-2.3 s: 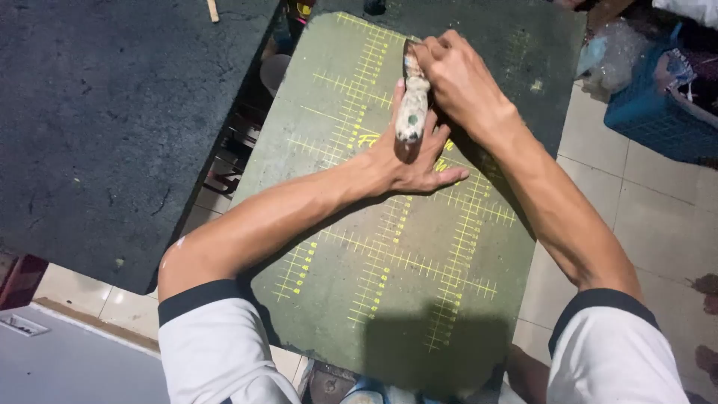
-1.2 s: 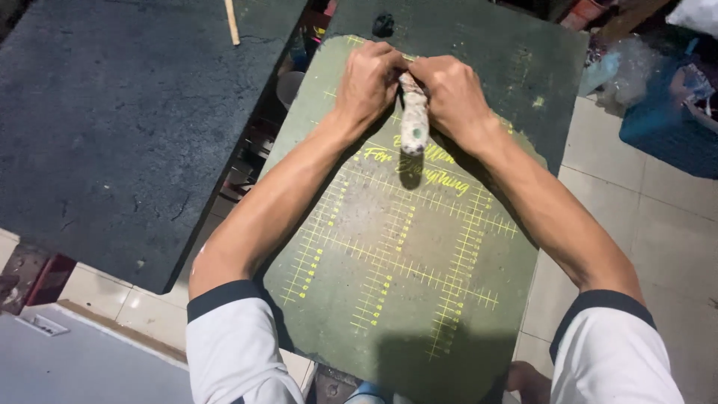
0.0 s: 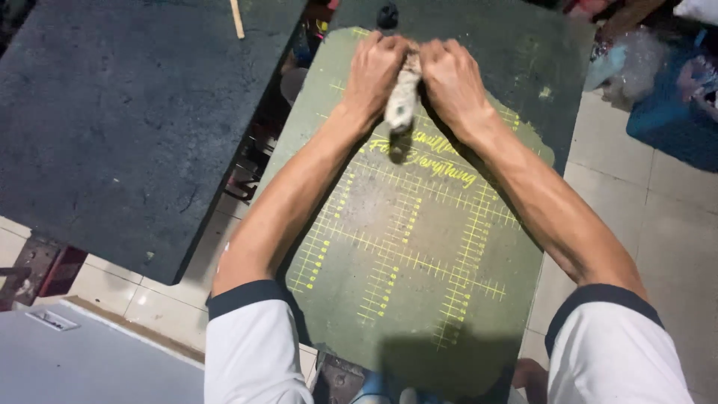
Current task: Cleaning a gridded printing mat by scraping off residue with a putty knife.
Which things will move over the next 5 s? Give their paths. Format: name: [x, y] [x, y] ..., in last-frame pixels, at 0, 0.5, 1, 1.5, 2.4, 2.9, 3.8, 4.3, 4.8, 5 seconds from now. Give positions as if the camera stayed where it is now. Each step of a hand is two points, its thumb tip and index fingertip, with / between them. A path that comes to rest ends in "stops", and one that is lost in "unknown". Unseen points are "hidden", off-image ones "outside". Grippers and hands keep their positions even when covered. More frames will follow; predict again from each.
putty knife with paint-speckled white handle: [405, 86] [409, 89] [410, 86] [411, 84] [408, 60] [410, 66] [399, 82] [401, 75] stops
left hand: [403, 61]/[406, 47] [407, 61]/[404, 53] [407, 63]/[405, 57] [400, 59]/[404, 52] [406, 40]/[398, 31] [402, 54]/[397, 49] [396, 59]/[391, 55] [399, 54]/[392, 48] [401, 50]/[397, 42] [395, 54]/[394, 51]
right hand: [431, 63]/[429, 55] [450, 70]/[434, 58] [451, 66]/[436, 58] [451, 67]/[432, 58] [489, 14]/[488, 7] [428, 64]/[427, 53] [439, 58]/[427, 56] [428, 53]/[426, 50] [427, 53]/[425, 44] [433, 54]/[429, 59]

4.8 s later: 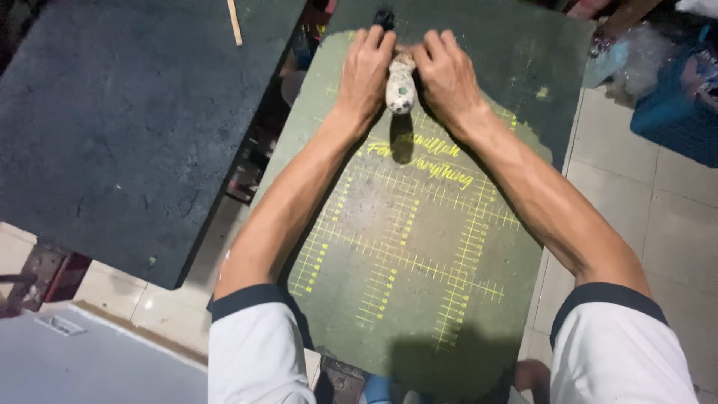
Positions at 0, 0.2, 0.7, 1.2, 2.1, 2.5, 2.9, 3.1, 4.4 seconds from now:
putty knife with paint-speckled white handle: [401, 80] [399, 80] [403, 78] [395, 87] [398, 82] [404, 89] [399, 81] [396, 86] [388, 99]
left hand: [396, 55]/[391, 48] [389, 59]/[389, 57] [388, 58]/[391, 49] [391, 57]/[390, 56] [393, 63]/[390, 52] [387, 56]/[391, 56] [392, 63]/[389, 59] [388, 55]/[388, 55] [349, 55]/[325, 11]
right hand: [422, 57]/[420, 49] [427, 59]/[424, 63] [420, 59]/[425, 56] [432, 57]/[421, 51] [426, 57]/[423, 54] [433, 54]/[426, 52] [424, 58]/[423, 58] [435, 57]/[427, 56] [409, 74]/[399, 62]

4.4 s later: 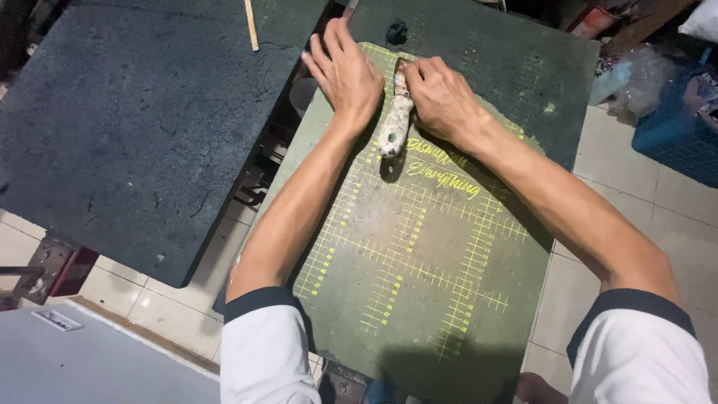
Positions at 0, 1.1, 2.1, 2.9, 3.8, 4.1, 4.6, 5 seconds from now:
putty knife with paint-speckled white handle: [398, 108] [403, 100] [404, 97] [411, 94] [407, 98] [398, 92] stops
left hand: [361, 63]/[340, 20] [381, 54]/[338, 29] stops
right hand: [420, 84]/[411, 72] [417, 76]/[403, 57] [407, 80]/[402, 61] stops

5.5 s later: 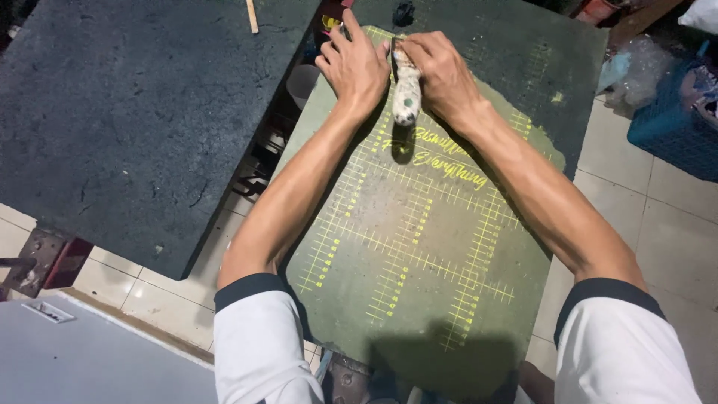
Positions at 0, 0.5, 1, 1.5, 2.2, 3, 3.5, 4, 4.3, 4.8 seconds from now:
putty knife with paint-speckled white handle: [406, 83] [405, 79] [409, 82] [406, 84] [407, 82] [405, 74] [405, 80] [401, 82] [411, 83] [500, 58]
left hand: [383, 41]/[345, 11] [383, 42]/[347, 11] [384, 40]/[346, 10] [384, 43]/[346, 12] [383, 42]/[346, 12] [385, 37]/[345, 6] [383, 41]/[347, 9] [384, 41]/[347, 10] [384, 45]/[350, 12] [393, 29]/outside
right hand: [407, 66]/[402, 42] [413, 61]/[406, 42] [412, 64]/[406, 42] [431, 55]/[408, 42] [408, 64]/[405, 43] [410, 53]/[404, 35] [410, 57]/[406, 41] [408, 54]/[405, 41] [415, 58]/[411, 40] [457, 24]/outside

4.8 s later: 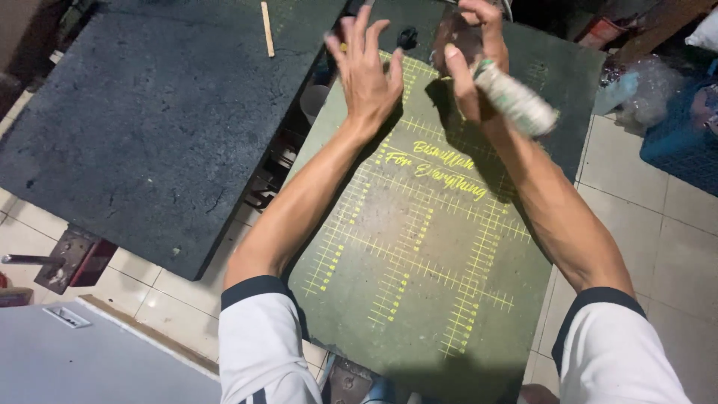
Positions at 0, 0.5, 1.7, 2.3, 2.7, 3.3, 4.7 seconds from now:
putty knife with paint-speckled white handle: [489, 76] [458, 91] [395, 106] [395, 102] [404, 107] [402, 95] [390, 89]
left hand: [396, 51]/[386, 24] [402, 51]/[400, 47] [386, 66]/[345, 36] [386, 67]/[350, 36] [386, 66]/[355, 37] [383, 67]/[355, 38] [378, 66]/[351, 41]
right hand: [449, 47]/[459, 9] [411, 73]/[437, 56] [404, 67]/[408, 90] [411, 76]/[405, 70] [403, 80]/[403, 70] [398, 71]/[395, 58] [392, 65]/[386, 54]

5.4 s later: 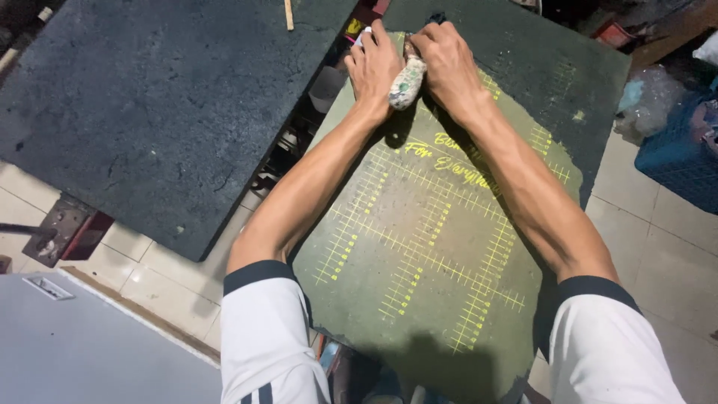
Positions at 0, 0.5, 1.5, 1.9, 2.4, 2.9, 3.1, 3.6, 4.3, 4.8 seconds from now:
putty knife with paint-speckled white handle: [411, 74] [414, 75] [419, 78] [419, 80] [413, 76] [411, 79] [417, 80] [414, 77] [423, 70] [475, 67]
left hand: [395, 44]/[377, 24] [405, 52]/[375, 23] [409, 56]/[374, 21] [410, 55]/[377, 24] [400, 56]/[375, 23] [402, 54]/[375, 22] [404, 56]/[374, 20] [402, 56]/[375, 21] [385, 39]/[375, 14] [391, 12]/outside
right hand: [428, 50]/[415, 39] [431, 55]/[419, 48] [441, 54]/[425, 43] [427, 63]/[427, 50] [421, 52]/[416, 42] [416, 54]/[416, 43] [413, 55]/[416, 37] [410, 51]/[408, 39] [414, 53]/[413, 32] [440, 27]/[442, 16]

